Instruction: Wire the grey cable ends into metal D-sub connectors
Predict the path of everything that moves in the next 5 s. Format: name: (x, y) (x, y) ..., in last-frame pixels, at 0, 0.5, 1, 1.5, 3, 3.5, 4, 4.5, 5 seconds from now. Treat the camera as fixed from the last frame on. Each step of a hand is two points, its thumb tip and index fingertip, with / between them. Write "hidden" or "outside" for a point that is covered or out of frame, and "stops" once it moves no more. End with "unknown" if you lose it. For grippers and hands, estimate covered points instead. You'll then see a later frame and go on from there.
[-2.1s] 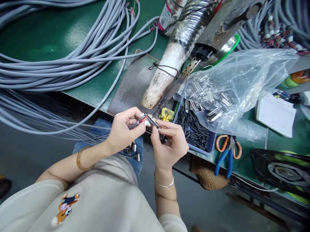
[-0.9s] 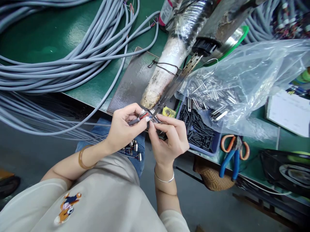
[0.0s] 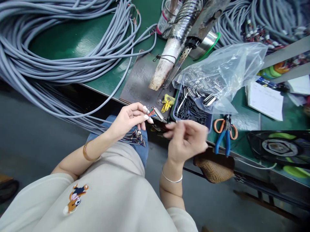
grey cable with metal D-sub connector: (154, 113) (155, 122) (154, 118) (157, 110) (153, 114) (153, 118) (155, 112) (154, 105) (156, 107)
thin silver solder wire: (183, 102) (183, 94) (184, 88) (178, 93) (178, 92) (178, 97) (182, 104) (177, 95) (183, 83)
left hand: (151, 118)/(145, 114) (158, 129)/(151, 123) (154, 125)/(152, 120) (154, 114)/(148, 110) (151, 122)/(148, 119) (156, 117)/(148, 116) (151, 106)/(145, 109) (152, 105)/(143, 107) (158, 113)/(151, 110)
right hand: (177, 124)/(178, 124) (158, 121)/(156, 121) (157, 118)/(155, 119) (169, 113)/(166, 113) (150, 121)/(150, 119) (161, 116)/(159, 113) (199, 117)/(202, 114) (160, 116)/(161, 115) (162, 112)/(164, 113)

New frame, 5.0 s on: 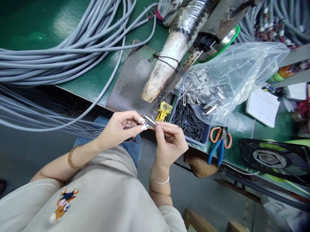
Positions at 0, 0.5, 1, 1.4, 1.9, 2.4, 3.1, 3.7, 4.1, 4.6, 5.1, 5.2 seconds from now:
grey cable with metal D-sub connector: (148, 121) (150, 112) (151, 110) (151, 110) (150, 111) (151, 110) (150, 111) (150, 111) (151, 109) (149, 112) (152, 117) (151, 117)
thin silver solder wire: (183, 94) (186, 94) (186, 92) (186, 91) (186, 92) (186, 92) (185, 92) (186, 91) (186, 90) (185, 91) (178, 101) (179, 99)
left hand: (149, 132)/(142, 126) (149, 118)/(144, 117) (151, 115)/(146, 115) (151, 115)/(144, 114) (150, 116)/(144, 115) (151, 116)/(145, 114) (150, 117)/(144, 115) (149, 117)/(144, 116) (151, 114)/(146, 113) (151, 119)/(144, 117) (152, 125)/(144, 120) (152, 123)/(143, 119)
right hand: (155, 127)/(158, 129) (154, 125)/(157, 129) (156, 121)/(158, 124) (155, 122)/(157, 125) (154, 123)/(156, 127) (155, 119)/(157, 123) (154, 122)/(156, 126) (154, 121)/(156, 124) (154, 117)/(156, 120) (154, 121)/(156, 123) (161, 126)/(162, 127) (160, 125)/(162, 126)

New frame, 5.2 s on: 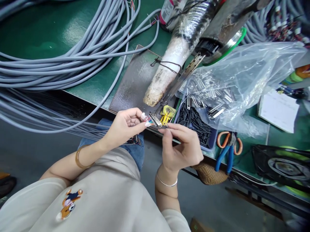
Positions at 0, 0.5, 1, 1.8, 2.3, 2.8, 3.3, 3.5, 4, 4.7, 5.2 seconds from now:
grey cable with metal D-sub connector: (153, 121) (151, 113) (151, 114) (151, 113) (152, 113) (155, 127) (152, 135) (152, 137) (146, 130) (144, 127) (143, 127)
thin silver solder wire: (182, 103) (189, 94) (191, 94) (189, 93) (192, 91) (188, 98) (183, 102) (183, 101) (190, 127) (176, 116) (183, 103)
left hand: (154, 127)/(145, 123) (150, 119)/(145, 118) (151, 118)/(146, 117) (150, 119)/(145, 119) (152, 118)/(146, 118) (158, 131)/(146, 127) (149, 140)/(146, 138) (145, 142)/(150, 149) (148, 136)/(142, 131) (135, 133)/(135, 132) (145, 137)/(139, 131)
right hand: (162, 129)/(164, 130) (156, 122)/(156, 125) (153, 122)/(154, 124) (155, 122)/(158, 124) (153, 121)/(156, 122) (154, 132)/(157, 136) (159, 127)/(162, 133) (156, 129)/(161, 135) (189, 145)/(194, 143) (153, 139)/(156, 143) (140, 140)/(142, 144)

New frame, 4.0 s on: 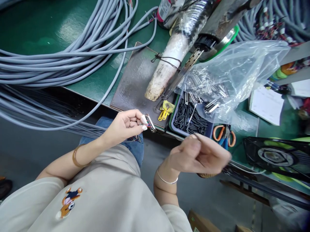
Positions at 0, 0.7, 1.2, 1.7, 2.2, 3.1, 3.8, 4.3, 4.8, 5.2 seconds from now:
grey cable with metal D-sub connector: (148, 124) (146, 121) (146, 122) (147, 117) (152, 110) (154, 107) (154, 108) (153, 109) (150, 126) (170, 152)
thin silver solder wire: (191, 119) (177, 109) (183, 96) (179, 101) (189, 93) (191, 88) (191, 87) (190, 90) (188, 94) (187, 98)
left hand: (151, 130)/(145, 125) (138, 127)/(138, 126) (148, 130)/(141, 126) (152, 126)/(142, 122) (152, 115)/(145, 115) (151, 111)/(148, 113) (151, 113)/(151, 115) (150, 115)/(148, 117) (146, 132)/(146, 131) (162, 153)/(159, 151)
right hand: (191, 136)/(195, 133) (155, 133)/(158, 136) (143, 134)/(145, 137) (159, 125)/(161, 126) (155, 120)/(156, 122) (155, 117)/(158, 118) (155, 115)/(157, 116) (154, 119)/(156, 122) unknown

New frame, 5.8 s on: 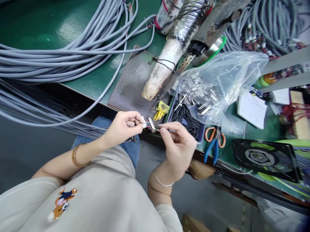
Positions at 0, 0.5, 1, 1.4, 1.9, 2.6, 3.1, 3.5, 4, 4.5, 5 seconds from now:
grey cable with metal D-sub connector: (149, 124) (150, 126) (145, 126) (149, 122) (150, 123) (147, 116) (148, 111) (149, 108) (149, 106) stops
thin silver solder wire: (180, 103) (181, 96) (178, 97) (177, 104) (177, 102) (178, 102) (179, 102) (181, 97) (181, 93) (180, 94) (179, 91)
small black heat-shrink sleeve: (158, 128) (154, 124) (143, 127) hidden hidden hidden hidden hidden hidden hidden hidden
left hand: (147, 129)/(143, 126) (146, 131)/(145, 129) (144, 135)/(145, 124) (146, 128)/(147, 123) (148, 128)/(143, 128) (146, 122)/(140, 123) (146, 116)/(141, 116) (148, 113)/(143, 114) (151, 109)/(144, 111) (147, 110)/(144, 112) (147, 109)/(143, 112)
right hand: (163, 127)/(160, 129) (157, 123)/(154, 127) (146, 128)/(143, 129) (155, 127)/(154, 118) (156, 124)/(153, 119) (174, 127)/(180, 122) (153, 122)/(154, 124) (154, 120)/(155, 121) (154, 115)/(155, 117) (152, 115)/(154, 120) (151, 113)/(153, 114)

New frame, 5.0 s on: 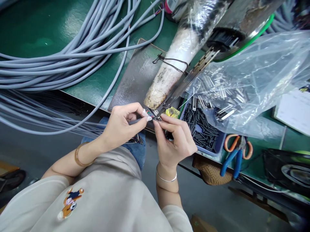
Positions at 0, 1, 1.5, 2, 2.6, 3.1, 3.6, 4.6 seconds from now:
grey cable with metal D-sub connector: (153, 114) (151, 116) (152, 114) (153, 113) (153, 114) (152, 115) (151, 118) (150, 139)
thin silver solder wire: (191, 97) (188, 108) (192, 100) (191, 100) (191, 101) (191, 101) (189, 104) (184, 113)
left hand: (150, 118)/(145, 121) (146, 122)/(143, 122) (148, 119)/(144, 121) (149, 119)/(146, 121) (148, 119)/(146, 121) (147, 120)/(145, 124) (147, 124)/(144, 125) (145, 140)/(145, 136)
right hand: (154, 122)/(156, 124) (168, 131)/(171, 130) (157, 124)/(158, 125) (155, 125)/(157, 130) (154, 126)/(156, 130) (154, 128)/(155, 132) (154, 131)/(156, 135) (156, 138)/(160, 142)

